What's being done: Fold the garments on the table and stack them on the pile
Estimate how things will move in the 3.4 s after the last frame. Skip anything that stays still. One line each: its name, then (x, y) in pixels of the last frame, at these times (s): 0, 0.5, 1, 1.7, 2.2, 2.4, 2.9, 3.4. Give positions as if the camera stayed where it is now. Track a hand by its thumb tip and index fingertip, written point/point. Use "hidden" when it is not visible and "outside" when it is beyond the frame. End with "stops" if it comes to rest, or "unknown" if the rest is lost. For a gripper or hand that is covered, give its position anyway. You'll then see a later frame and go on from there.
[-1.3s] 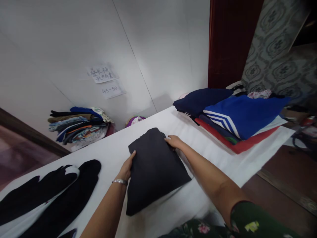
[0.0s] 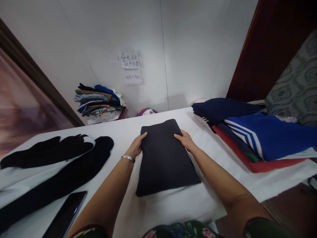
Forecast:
dark gray folded garment: (164, 155) (164, 146) (165, 151) (164, 151) (164, 152) (165, 152) (166, 153) (165, 155)
left hand: (148, 134)/(150, 135) (150, 130)/(148, 128) unknown
right hand: (174, 135)/(173, 133) (175, 126)/(174, 124) (179, 133)/(178, 133) (182, 146)/(185, 150) (170, 136)/(170, 128) (160, 134)/(160, 127) (162, 135)/(164, 130) (163, 134)/(166, 129)

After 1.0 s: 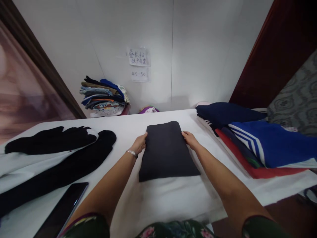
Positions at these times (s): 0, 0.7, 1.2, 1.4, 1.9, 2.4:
right hand: (182, 133)/(181, 133) (184, 146)/(187, 150) (174, 135)/(173, 127) (163, 132)/(164, 125) (164, 133)/(167, 129) (166, 132)/(168, 128)

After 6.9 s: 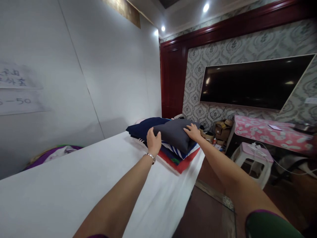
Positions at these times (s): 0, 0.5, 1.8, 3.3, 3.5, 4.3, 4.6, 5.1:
dark gray folded garment: (176, 133) (176, 135) (177, 137) hidden hidden hidden hidden (113, 177)
left hand: (160, 132)/(155, 128) (168, 140)/(162, 136) (177, 140)/(171, 134) unknown
right hand: (183, 129)/(185, 126) (168, 135)/(169, 131) (185, 128)/(189, 126) outside outside outside outside outside

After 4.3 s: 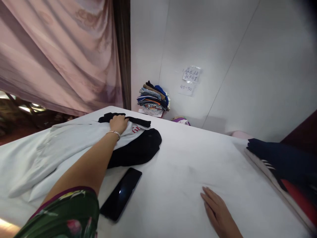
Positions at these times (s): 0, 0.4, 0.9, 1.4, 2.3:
white hoodie with black sleeves and hood: (79, 139) (86, 134) (155, 142) (174, 158) (204, 182)
left hand: (129, 119)/(126, 121) (155, 106)/(152, 109) (235, 131)/(229, 134) (245, 192)/(244, 186) (266, 222)/(267, 217)
right hand: (206, 209)/(201, 194) (205, 207)/(201, 194) (208, 204)/(206, 191) (237, 187)/(228, 181) unknown

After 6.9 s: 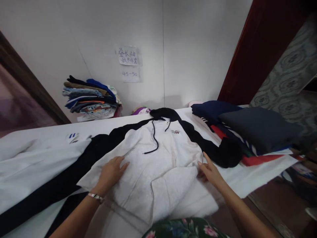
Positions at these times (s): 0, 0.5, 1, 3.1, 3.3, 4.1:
white hoodie with black sleeves and hood: (156, 165) (156, 166) (172, 175) (165, 170) (165, 171) (167, 172)
left hand: (126, 163)/(125, 159) (113, 161)/(111, 159) unknown
right hand: (198, 164)/(203, 153) (193, 167)/(190, 161) (224, 162)/(216, 152) (215, 147)/(215, 140) (219, 151)/(216, 144) (204, 154)/(200, 150)

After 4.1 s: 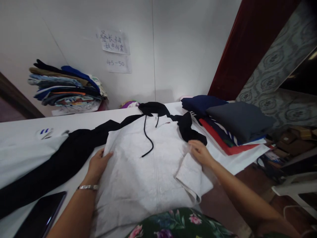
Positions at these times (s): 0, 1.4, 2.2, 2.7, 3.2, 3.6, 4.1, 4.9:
white hoodie with black sleeves and hood: (155, 165) (157, 165) (157, 160) (158, 157) (153, 153) (154, 153) (157, 158) (156, 158)
left hand: (112, 151)/(109, 148) (102, 188)/(104, 183) (120, 137)/(120, 136) (126, 122)/(124, 121) (118, 118)/(114, 119) (126, 127)/(123, 121) (126, 144)/(124, 138) (91, 140)/(87, 135)
right hand: (190, 146)/(187, 142) (209, 162)/(206, 157) (179, 133)/(178, 129) (175, 116)/(176, 114) (166, 111)/(168, 108) (164, 124)/(165, 120) (183, 131)/(184, 126) (183, 137)/(182, 133)

